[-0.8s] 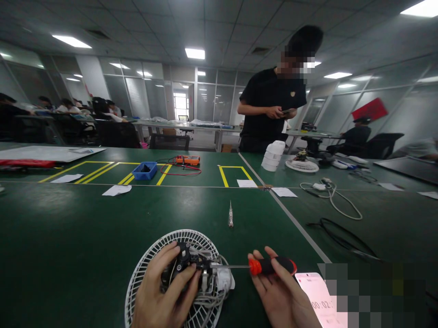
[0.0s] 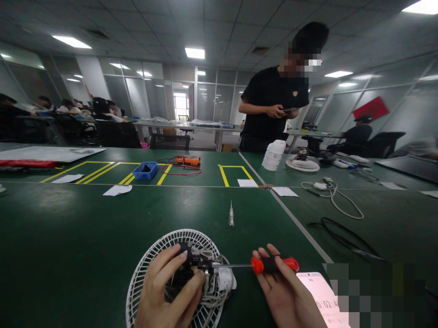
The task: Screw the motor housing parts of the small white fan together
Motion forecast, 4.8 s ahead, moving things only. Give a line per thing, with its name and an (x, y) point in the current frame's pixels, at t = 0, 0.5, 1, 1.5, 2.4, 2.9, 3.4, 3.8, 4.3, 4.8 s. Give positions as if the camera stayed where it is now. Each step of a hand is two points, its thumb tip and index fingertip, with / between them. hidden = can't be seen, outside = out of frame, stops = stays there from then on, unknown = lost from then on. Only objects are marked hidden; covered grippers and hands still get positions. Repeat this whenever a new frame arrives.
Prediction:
right hand: (275, 252)/(272, 245) (277, 251)/(272, 245) (274, 251)/(272, 245) (274, 249)/(269, 244) (270, 254)/(272, 245) (272, 257)/(275, 245) stops

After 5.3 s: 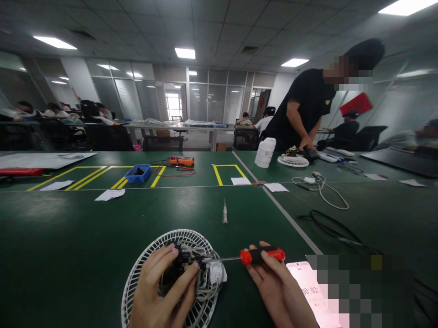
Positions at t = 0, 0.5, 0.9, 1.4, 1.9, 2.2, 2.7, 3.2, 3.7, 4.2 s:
left hand: (187, 275)/(196, 266) (187, 275)/(196, 265) (186, 275)/(196, 266) (187, 276)/(196, 266) (186, 276)/(196, 268) (184, 276)/(194, 270) (184, 274)/(193, 268) (184, 271)/(187, 256) (188, 265)/(170, 236) (188, 265)/(172, 236)
right hand: (264, 248)/(263, 244) (264, 247)/(263, 244) (262, 250)/(264, 240) (262, 248)/(264, 240) (261, 247)/(263, 239) (260, 253)/(263, 241) (260, 252)/(264, 240) (259, 249)/(262, 251) (258, 249)/(264, 255) (259, 248)/(264, 254)

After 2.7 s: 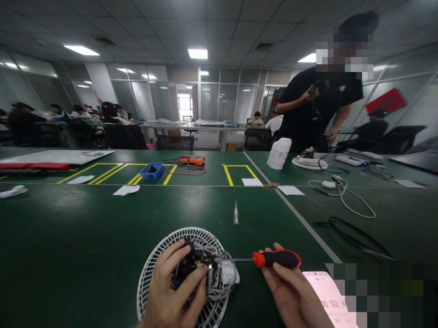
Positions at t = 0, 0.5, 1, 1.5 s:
left hand: (196, 272)/(205, 266) (196, 268)/(200, 254) (199, 263)/(183, 233) (199, 263)/(184, 234)
right hand: (274, 257)/(277, 244) (273, 254)/(275, 256) (272, 253)/(278, 261) (273, 252)/(278, 259)

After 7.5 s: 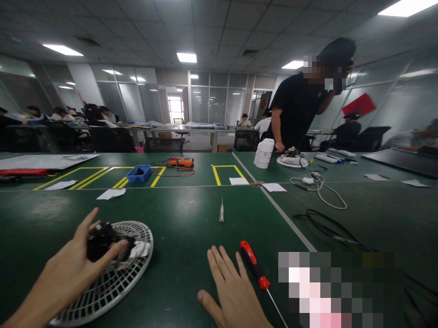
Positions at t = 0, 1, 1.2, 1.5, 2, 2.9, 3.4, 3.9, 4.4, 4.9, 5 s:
small white fan with exposed black motor: (109, 261) (193, 256) (194, 256) (195, 255) (194, 259) stops
red and black screwdriver: (262, 280) (262, 280) (262, 280) (262, 280) (262, 280) (262, 280) (262, 280) (260, 272) (258, 265) (248, 261) (247, 262)
left hand: (117, 236)/(92, 208) (188, 279)/(181, 243) (189, 287)/(188, 251) (175, 295)/(191, 284) (176, 295)/(189, 292) (177, 313)/(184, 307) (177, 295)/(180, 300) (170, 284)/(174, 292) (171, 280)/(174, 288) (176, 281)/(178, 291) (176, 281)/(178, 289)
right hand: (199, 293)/(204, 252) (213, 287)/(194, 277) (205, 303)/(191, 295) (196, 302)/(180, 302) (195, 308)/(178, 298) (183, 309)/(170, 311) (199, 307)/(182, 308) (253, 258)/(247, 241) (254, 241)/(258, 228) (254, 244)/(258, 245) (255, 246)/(260, 246)

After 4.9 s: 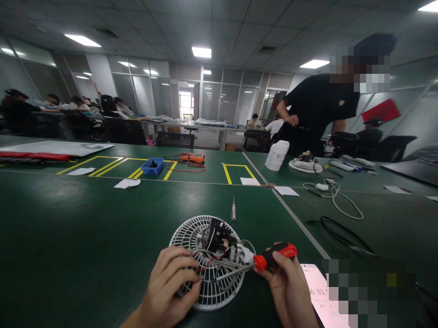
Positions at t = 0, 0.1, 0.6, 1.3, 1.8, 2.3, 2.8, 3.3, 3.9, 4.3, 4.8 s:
red and black screwdriver: (263, 261) (263, 263) (264, 265) (264, 267) (264, 267) (261, 265) (254, 263) (253, 260) (261, 262) (267, 265) (275, 262)
left hand: (195, 272)/(197, 282) (195, 273)/(198, 281) (196, 275)/(200, 280) (196, 276)/(201, 281) (197, 275)/(203, 276) (196, 276)/(202, 276) (187, 270)/(193, 270) (189, 271)/(196, 271) (201, 277)/(209, 278) (214, 278)/(221, 278) (231, 264)/(235, 264)
right hand: (273, 246)/(275, 247) (275, 247)/(277, 248) (277, 253)/(282, 249) (276, 253)/(283, 249) (277, 254)/(284, 248) (270, 251)/(278, 250) (261, 251)/(266, 247) (261, 253)/(269, 238) (270, 250)/(272, 244) (273, 246)/(274, 254) (286, 244)/(282, 249)

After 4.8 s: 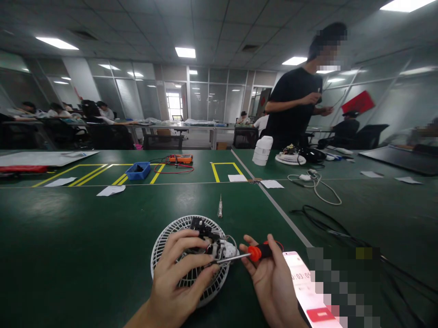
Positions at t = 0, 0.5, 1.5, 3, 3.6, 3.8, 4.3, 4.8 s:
small white fan with exposed black motor: (194, 253) (194, 254) (183, 262) (180, 265) stops
red and black screwdriver: (257, 252) (261, 249) (252, 249) (248, 246) stops
left hand: (209, 259)/(212, 258) (219, 266)/(207, 226) (182, 254)/(172, 228) (187, 253)/(174, 229) stops
right hand: (263, 233)/(262, 239) (267, 235)/(270, 240) (254, 236)/(261, 242) (255, 239)/(261, 240) (252, 239)/(260, 239) (252, 236)/(259, 236) (258, 238)/(261, 238) (263, 240)/(261, 236)

